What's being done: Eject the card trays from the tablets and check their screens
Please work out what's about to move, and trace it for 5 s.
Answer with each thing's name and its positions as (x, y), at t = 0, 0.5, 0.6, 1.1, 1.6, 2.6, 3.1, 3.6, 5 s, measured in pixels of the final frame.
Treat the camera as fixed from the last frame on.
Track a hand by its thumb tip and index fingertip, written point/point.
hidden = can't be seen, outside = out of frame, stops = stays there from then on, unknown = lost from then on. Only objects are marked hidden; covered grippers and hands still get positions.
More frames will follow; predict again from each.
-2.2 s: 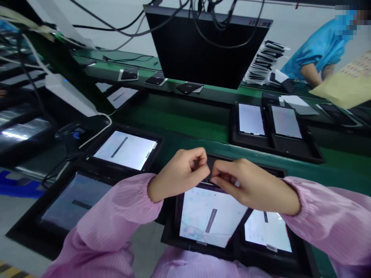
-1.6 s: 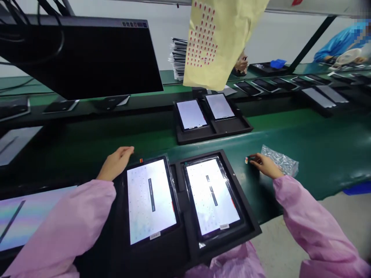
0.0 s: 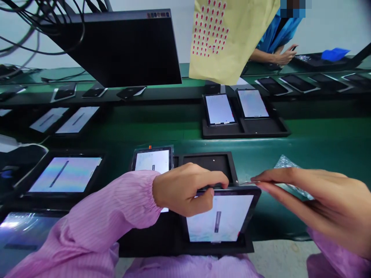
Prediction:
tablet with lit screen: (220, 215) (219, 225) (219, 229) (218, 234) (216, 233) (207, 185) (202, 176) stops
small card with red-orange tab: (253, 183) (245, 197) (234, 201) (221, 217) (210, 177) (202, 146) (199, 140) stops
left hand: (210, 193)/(226, 193) (228, 202)/(218, 203) (224, 199)/(213, 203) (210, 207)/(201, 214) (209, 201)/(199, 208) (194, 129)/(200, 140) (156, 166)/(161, 155) (134, 180)/(137, 172) (157, 172)/(156, 156)
right hand: (267, 190)/(259, 189) (255, 204)/(255, 203) (243, 206)/(244, 207) (220, 224)/(222, 226) (214, 221)/(227, 229) (249, 154)/(245, 148) (201, 180)/(198, 166) (226, 165)/(219, 156) (197, 148)/(197, 143)

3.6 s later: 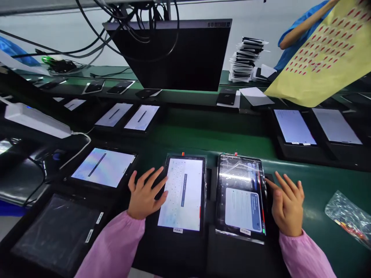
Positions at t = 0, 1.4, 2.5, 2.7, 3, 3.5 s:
small card with red-orange tab: (183, 154) (183, 154) (185, 155) (185, 155) (185, 155) (286, 176)
left hand: (170, 187)/(172, 179) (191, 182)/(191, 165) (166, 230)/(155, 200) (166, 229)/(154, 200) (165, 229)/(153, 200) (226, 245)/(210, 194)
right hand: (273, 192)/(263, 178) (238, 165)/(236, 158) (183, 155)/(188, 154) (182, 155)/(189, 154) (183, 156)/(187, 155) (278, 170)/(283, 175)

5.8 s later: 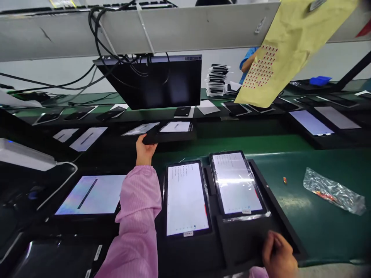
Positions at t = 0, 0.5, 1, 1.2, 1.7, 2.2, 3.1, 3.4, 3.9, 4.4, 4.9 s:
tablet with lit screen: (186, 198) (228, 134) (199, 123) (226, 127) stops
tablet with lit screen: (237, 183) (233, 149) (231, 123) (255, 127) stops
black foam tray: (217, 220) (238, 146) (215, 129) (243, 135) stops
tablet with lit screen: (141, 129) (100, 136) (144, 172) (159, 184) (191, 210) (190, 222) (178, 241) (170, 186) (194, 202) (194, 200) (183, 202)
tablet with lit screen: (176, 127) (172, 130) (204, 162) (217, 175) (248, 206) stops
black foam tray: (158, 132) (136, 141) (174, 176) (189, 189) (223, 221) stops
small card with red-orange tab: hidden hidden hidden (285, 161) (261, 177) (237, 166) (276, 174) (291, 177) (242, 166) (207, 159) (211, 164)
left hand: (147, 135)/(148, 133) (88, 170)/(90, 166) unknown
right hand: (269, 226)/(268, 227) (252, 140)/(258, 141) (250, 136)/(252, 136) (287, 158)/(288, 160) (271, 179)/(268, 179) (239, 164)/(238, 167) unknown

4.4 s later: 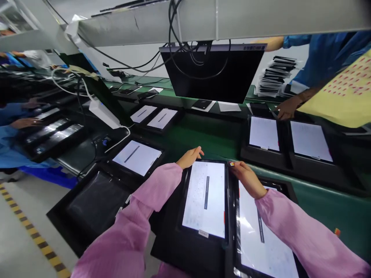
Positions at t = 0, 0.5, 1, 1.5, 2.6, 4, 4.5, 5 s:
tablet with lit screen: (206, 197) (198, 195) (183, 241) (178, 247) (188, 231) (202, 190) stops
tablet with lit screen: (143, 114) (143, 114) (143, 114) (143, 114) (143, 114) (175, 118) (89, 188) (106, 189)
tablet with lit screen: (162, 118) (162, 118) (162, 118) (162, 118) (162, 118) (205, 118) (138, 145) (139, 150)
black foam tray: (152, 117) (152, 117) (152, 117) (152, 117) (152, 117) (192, 122) (117, 165) (124, 168)
small card with red-orange tab: (232, 164) (234, 170) (194, 215) (193, 221) (197, 210) (206, 153) stops
left hand: (201, 146)/(204, 156) (203, 157)/(201, 162) (169, 222)/(167, 230) (157, 228)/(159, 235) (163, 207)/(164, 214) (161, 116)/(158, 117) unknown
right hand: (233, 161)/(235, 167) (234, 169)/(235, 171) (188, 233)/(185, 235) (179, 248)/(179, 255) (182, 223)/(187, 237) (225, 121)/(228, 121) (163, 132)/(160, 128) (315, 185)/(307, 185)

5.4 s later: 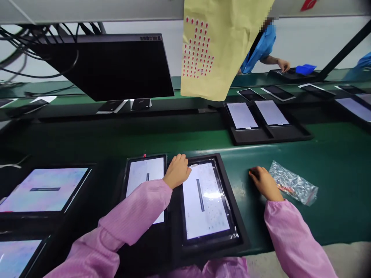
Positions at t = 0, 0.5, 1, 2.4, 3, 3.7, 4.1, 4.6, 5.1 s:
tablet with lit screen: (205, 199) (217, 225) (212, 212) (208, 178) (209, 180) (212, 185) (212, 186) (210, 186) (204, 168)
small card with red-orange tab: (252, 171) (259, 163) hidden (262, 154) (244, 175) (204, 176) (200, 177) (198, 173) (195, 134)
left hand: (186, 167)/(186, 169) (187, 172)/(195, 179) (225, 195)/(209, 205) (191, 189)/(210, 191) (195, 185)/(208, 190) (198, 183)/(188, 180) (193, 181)/(183, 181) (191, 174)/(179, 176) (193, 127)/(189, 131)
right hand: (250, 174)/(250, 173) (262, 164)/(264, 166) unknown

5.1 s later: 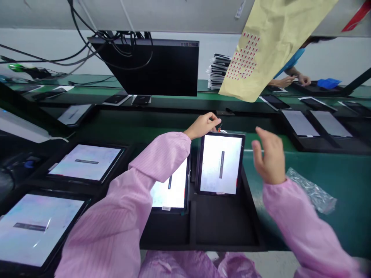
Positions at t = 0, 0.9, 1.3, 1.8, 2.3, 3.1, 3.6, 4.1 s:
small card with red-orange tab: (219, 130) (212, 137) stops
left hand: (221, 122)/(216, 126) (157, 182)/(157, 176) (164, 161)/(172, 154) (165, 164)/(174, 155) (172, 166)/(180, 157) (168, 162)/(174, 155) (175, 163)/(181, 156) (204, 197)/(193, 162)
right hand: (248, 146)/(247, 135) (243, 164)/(238, 157) (225, 151)/(223, 145) (224, 153)/(223, 145) (224, 153)/(222, 145) (232, 152)/(230, 141) (226, 144)/(225, 139) (211, 136)/(212, 139)

